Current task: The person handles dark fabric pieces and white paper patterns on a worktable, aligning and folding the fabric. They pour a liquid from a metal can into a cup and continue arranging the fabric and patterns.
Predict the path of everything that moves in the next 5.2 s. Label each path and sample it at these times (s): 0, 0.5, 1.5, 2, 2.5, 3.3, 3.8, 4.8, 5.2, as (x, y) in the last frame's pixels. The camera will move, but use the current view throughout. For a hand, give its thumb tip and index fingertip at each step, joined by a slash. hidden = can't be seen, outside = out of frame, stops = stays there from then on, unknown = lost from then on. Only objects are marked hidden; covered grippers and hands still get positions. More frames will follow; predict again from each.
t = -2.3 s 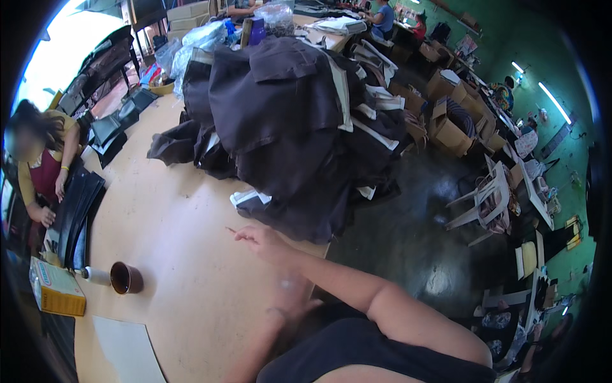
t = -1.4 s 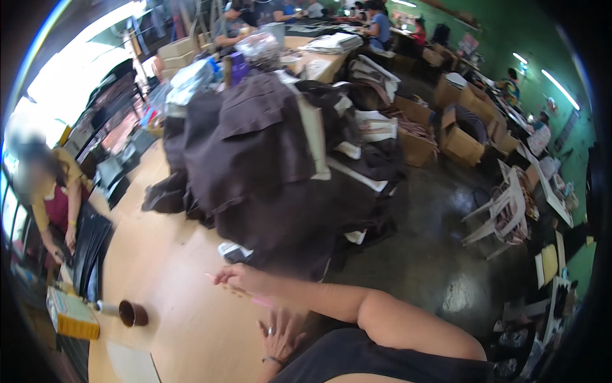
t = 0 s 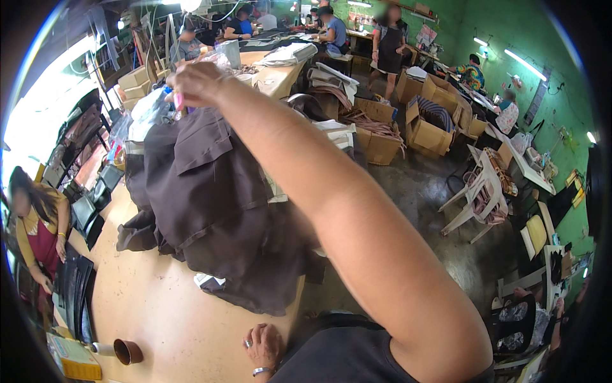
yellow pen with pink cap: (178, 101) (177, 117) (199, 270) (243, 332) (258, 323) (255, 325) (239, 332) (235, 340) (235, 340)
dark fabric bundle with white trim: (206, 172) (206, 172) (206, 172) (206, 172) (206, 172) (206, 172) (206, 172) (194, 188) (188, 178)
left hand: (278, 338)/(271, 328) (277, 340)/(270, 329) (278, 340)/(270, 330) (265, 346)/(259, 336) (219, 355)/(208, 350) outside outside (235, 296)/(200, 271) (215, 217)/(198, 194)
right hand: (170, 103)/(178, 90) (178, 120)/(186, 113) (182, 267)/(180, 259) (233, 335)/(220, 328) (247, 325)/(232, 318) (253, 317)/(238, 316) (234, 325)/(220, 322) (229, 185)/(234, 152) (231, 177)/(226, 160)

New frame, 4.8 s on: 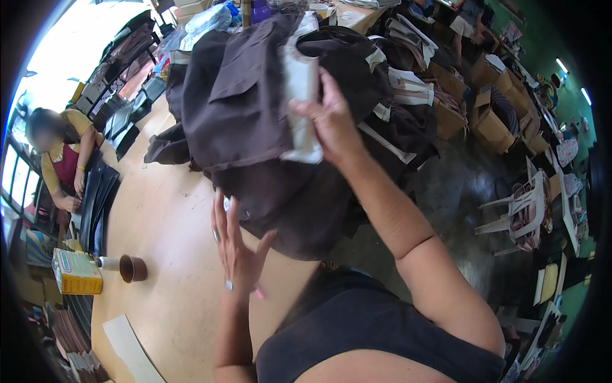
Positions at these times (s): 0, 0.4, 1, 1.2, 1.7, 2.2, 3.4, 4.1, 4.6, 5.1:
dark fabric bundle with white trim: (249, 101) (247, 86) (263, 89) (259, 101) (236, 97) (239, 87) (232, 89) (166, 114) (157, 181) (144, 207)
dark fabric bundle with white trim: hidden hidden hidden hidden hidden hidden hidden hidden (237, 127) (242, 108)
left hand: (265, 231)/(233, 197) (268, 136)/(253, 105) (188, 120)/(185, 117) (171, 126)/(177, 122) (283, 179)/(286, 124) (238, 88)/(235, 75) (267, 85)/(247, 62) (160, 131)/(144, 117) (174, 191)/(163, 180) (207, 179)/(170, 161)
right hand: (293, 103)/(307, 69) (300, 93)/(296, 74) (344, 46)/(340, 25) (343, 50)/(346, 35) (333, 74)/(342, 42) (304, 60)/(308, 33) (293, 72)/(279, 51) (177, 88)/(174, 74) (222, 116)/(218, 110) (292, 85)/(263, 66)

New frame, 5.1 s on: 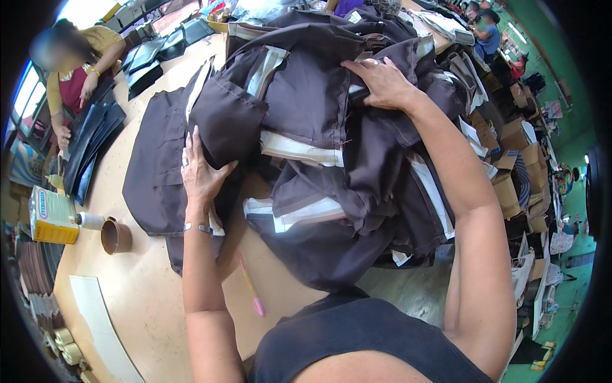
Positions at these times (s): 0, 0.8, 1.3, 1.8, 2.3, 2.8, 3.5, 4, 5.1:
dark fabric bundle with white trim: (306, 101) (188, 90) (222, 141) (233, 165) (233, 165) (233, 165) (233, 165) (233, 165) hidden
dark fabric bundle with white trim: hidden hidden (347, 84) (365, 148) (330, 146) (323, 164) (321, 137) (334, 112) (202, 162)
dark fabric bundle with white trim: hidden hidden hidden hidden hidden (423, 137) (423, 137) hidden (354, 183)
left hand: (231, 164)/(193, 129) (237, 178)/(212, 151) (216, 212)/(203, 195) (198, 200)/(192, 189) (330, 178)/(307, 147) (320, 170)/(327, 154) (346, 143)/(333, 128) (387, 110)/(371, 78) (152, 187)/(150, 184)
right hand: (369, 99)/(345, 61) (165, 31)/(154, 23) (267, 112)/(256, 73) (339, 98)/(354, 68) (307, 131)/(302, 118) (363, 145)/(368, 124) (384, 172)/(384, 143) (380, 133)/(383, 108) (382, 162)/(383, 109)

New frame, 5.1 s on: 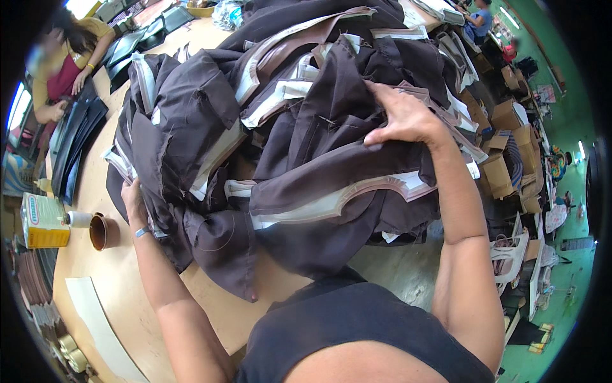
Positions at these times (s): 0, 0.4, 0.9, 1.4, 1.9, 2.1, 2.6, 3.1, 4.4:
dark fabric bundle with white trim: (182, 144) (235, 231) (235, 231) (235, 231) (235, 231) (235, 231) (235, 231) (235, 231) hidden
dark fabric bundle with white trim: (339, 158) (350, 145) (324, 60) (124, 114) (182, 96) (176, 112) (176, 112) (176, 112) hidden
dark fabric bundle with white trim: hidden hidden hidden (386, 126) (386, 126) (386, 126) (374, 141) (375, 134) (209, 208)
left hand: (138, 175)/(136, 174) (137, 190)/(123, 183) (161, 187)/(146, 174) (151, 208)/(144, 195) (162, 181)/(136, 151) (136, 177)/(120, 155) (141, 184)/(126, 143) (149, 187)/(139, 143) (152, 189)/(131, 147)
right hand: (368, 135)/(367, 81) (395, 112)/(397, 84) outside (100, 96)/(96, 87) (157, 165)/(151, 159) (294, 102)/(285, 82) (383, 124)/(390, 84) (409, 118)/(408, 93) (223, 53)/(228, 39)

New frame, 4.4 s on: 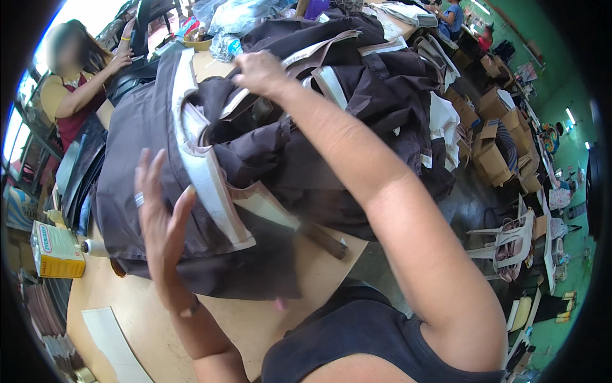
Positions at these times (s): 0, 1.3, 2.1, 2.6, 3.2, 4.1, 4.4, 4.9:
dark fabric bundle with white trim: (292, 59) hidden (192, 139) stops
dark fabric bundle with white trim: hidden hidden (306, 51) (308, 44) (297, 48) (275, 28) (272, 36) (275, 43)
left hand: (189, 203)/(162, 167) (168, 128)/(112, 123) (228, 168)/(200, 146) (230, 170)/(202, 149) unknown

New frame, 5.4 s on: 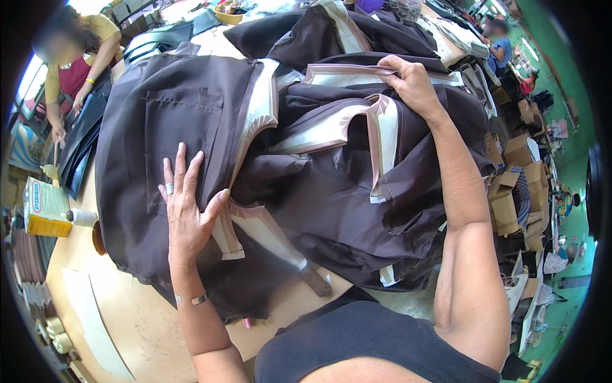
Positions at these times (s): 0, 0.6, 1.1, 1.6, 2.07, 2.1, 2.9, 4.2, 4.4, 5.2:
dark fabric bundle with white trim: (354, 79) (367, 79) (362, 78) (375, 77) (376, 78) (374, 78) (373, 80) (379, 74) (387, 77) (431, 127)
left hand: (227, 193)/(201, 154) (229, 192)/(201, 154) (224, 186)/(198, 153) (312, 79)/(302, 57) (314, 82)/(307, 72) (314, 83)/(306, 74) (311, 83)/(309, 74) (316, 99)/(307, 77) (307, 106)/(308, 80) (332, 102)/(332, 87)
right hand: (382, 75)/(381, 65) (386, 72)/(384, 70) (387, 66)/(383, 71) (378, 77)/(374, 71) (394, 74)/(386, 69) (394, 74)/(386, 69) (397, 71)/(387, 70) (433, 69)/(430, 62) (467, 75)/(466, 66) (525, 172)/(509, 166)

